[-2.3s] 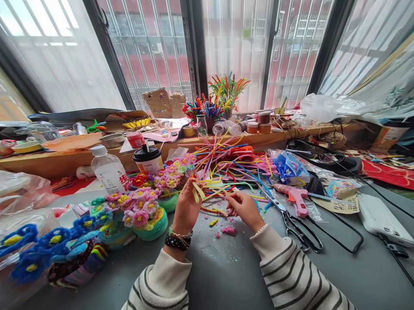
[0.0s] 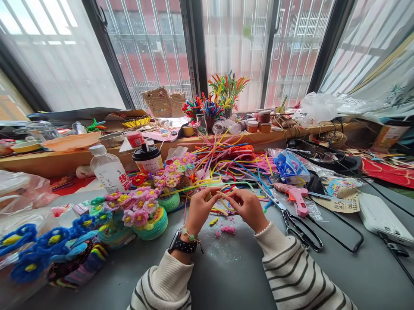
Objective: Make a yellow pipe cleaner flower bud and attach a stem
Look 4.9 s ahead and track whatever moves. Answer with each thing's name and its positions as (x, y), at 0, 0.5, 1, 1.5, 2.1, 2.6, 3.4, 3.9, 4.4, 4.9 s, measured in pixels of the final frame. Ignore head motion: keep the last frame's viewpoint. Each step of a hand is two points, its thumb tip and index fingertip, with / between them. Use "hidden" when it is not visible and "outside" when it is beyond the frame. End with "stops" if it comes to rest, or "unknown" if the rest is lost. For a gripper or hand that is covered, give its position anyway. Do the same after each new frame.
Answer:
yellow pipe cleaner bundle: (220, 194) (218, 193) (219, 195) (217, 192) (208, 195) (221, 191) (221, 193) (220, 193) (220, 192) (227, 194)
left hand: (222, 196)/(223, 190) (214, 191)/(215, 191) (213, 191)/(213, 192) unknown
right hand: (227, 198)/(227, 201) (222, 205)/(223, 191) (225, 201)/(224, 200) (228, 194)/(225, 198) (212, 207)/(212, 207) (222, 197)/(220, 202) (221, 200)/(217, 201) (222, 200)/(219, 202) (230, 193)/(227, 191) (233, 195)/(226, 189)

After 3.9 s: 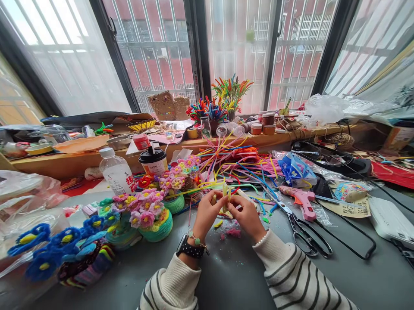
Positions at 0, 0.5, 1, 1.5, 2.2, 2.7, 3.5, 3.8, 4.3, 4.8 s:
yellow pipe cleaner bundle: (225, 195) (225, 194) (232, 197) (234, 203) (234, 203) (233, 202) (211, 191) (210, 191) (229, 193) (229, 201)
left hand: (228, 198)/(226, 200) (226, 198)/(223, 195) (231, 201)/(229, 199) (235, 204)/(232, 203) (235, 206)/(231, 207) (235, 206)/(233, 208) (212, 189)/(212, 190) (211, 189)/(210, 188) (231, 200)/(230, 200) (233, 203)/(233, 204)
right hand: (227, 203)/(224, 205) (235, 196)/(232, 194) (238, 198)/(231, 192) (236, 197)/(233, 191) (237, 197)/(231, 193) (238, 197)/(231, 191) (215, 217)/(215, 217) (229, 200)/(225, 201) (235, 196)/(232, 194) (235, 198)/(234, 196)

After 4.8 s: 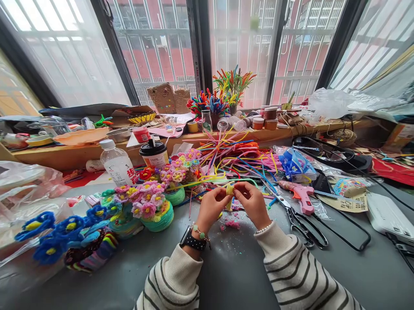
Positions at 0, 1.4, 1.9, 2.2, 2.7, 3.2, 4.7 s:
yellow pipe cleaner bundle: (229, 194) (232, 201) (230, 201) (204, 178) hidden hidden (217, 188)
left hand: (233, 195)/(232, 196) (237, 198)/(236, 205) (236, 198)/(239, 199) (208, 184)/(207, 180) (209, 195)/(211, 184) (207, 192)/(210, 184) (220, 184)/(223, 189)
right hand: (235, 190)/(233, 189) (236, 192)/(228, 186) (236, 192)/(227, 187) (241, 188)/(236, 180) (243, 187)/(240, 180) (243, 187)/(242, 181) (239, 189)/(233, 185)

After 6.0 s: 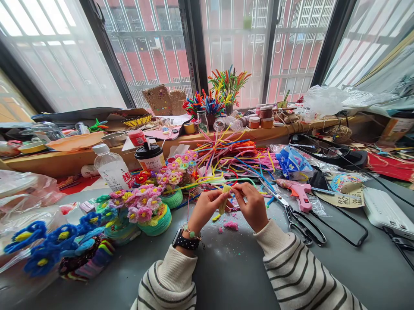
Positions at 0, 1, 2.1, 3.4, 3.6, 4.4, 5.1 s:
yellow pipe cleaner bundle: (224, 197) (230, 188) hidden (226, 192) (227, 193) (230, 198) (226, 204)
left hand: (229, 194)/(233, 198) (217, 189)/(219, 191) (224, 193)/(226, 200) (223, 194)/(224, 197) (224, 193)/(224, 197) (228, 195)/(224, 201) (226, 198)/(223, 210)
right hand: (235, 191)/(231, 192) (242, 185)/(238, 185) (230, 196)/(222, 187) (231, 194)/(227, 196) (231, 193)/(228, 196) (232, 195)/(238, 206) (225, 207)/(226, 208)

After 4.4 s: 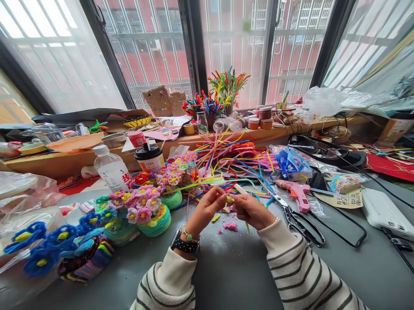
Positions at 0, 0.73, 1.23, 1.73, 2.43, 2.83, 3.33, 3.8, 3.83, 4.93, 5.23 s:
yellow pipe cleaner bundle: (229, 199) (225, 205) (223, 208) (221, 201) (214, 189) (212, 189) (212, 189) (215, 190) (215, 190) (212, 187) (212, 187)
left hand: (227, 196)/(223, 202) (225, 199)/(222, 211) (228, 202)/(219, 214) (220, 193)/(217, 207) (228, 198)/(228, 196) (225, 195)/(225, 194) (225, 194)/(225, 194) (226, 205)/(228, 203) (226, 205)/(227, 204) (224, 193)/(222, 197) (223, 192)/(221, 198)
right hand: (231, 196)/(237, 207) (224, 207)/(225, 209) (225, 208)/(225, 208) (228, 200)/(226, 201) (226, 202)/(228, 205) (224, 204)/(226, 207) (223, 204)/(225, 207) (227, 215)/(232, 218) (227, 215)/(232, 217) (219, 205)/(223, 208) (220, 204)/(221, 206)

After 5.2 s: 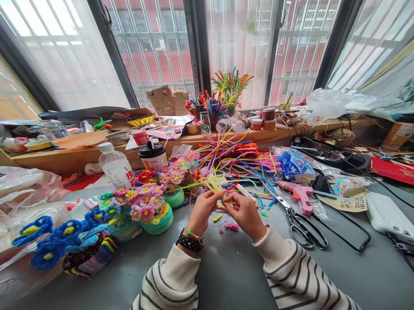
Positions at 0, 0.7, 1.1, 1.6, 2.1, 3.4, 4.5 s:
yellow pipe cleaner bundle: (215, 186) (234, 190) (239, 191) (241, 190) (241, 187) (239, 189) (245, 187)
yellow-green pipe cleaner stem: hidden (211, 238) (212, 224) (213, 221) hidden hidden hidden
left hand: (226, 192)/(223, 197) (231, 195)/(230, 208) (236, 204)/(234, 214) (234, 199)/(233, 208) (233, 195)/(229, 208) (225, 203)/(226, 207) (231, 199)/(232, 196)
right hand: (222, 204)/(224, 206) (233, 190)/(232, 195) (237, 188)/(236, 193) (238, 187)/(238, 192) (231, 192)/(234, 206) (229, 194)/(233, 207) (234, 189)/(240, 202)

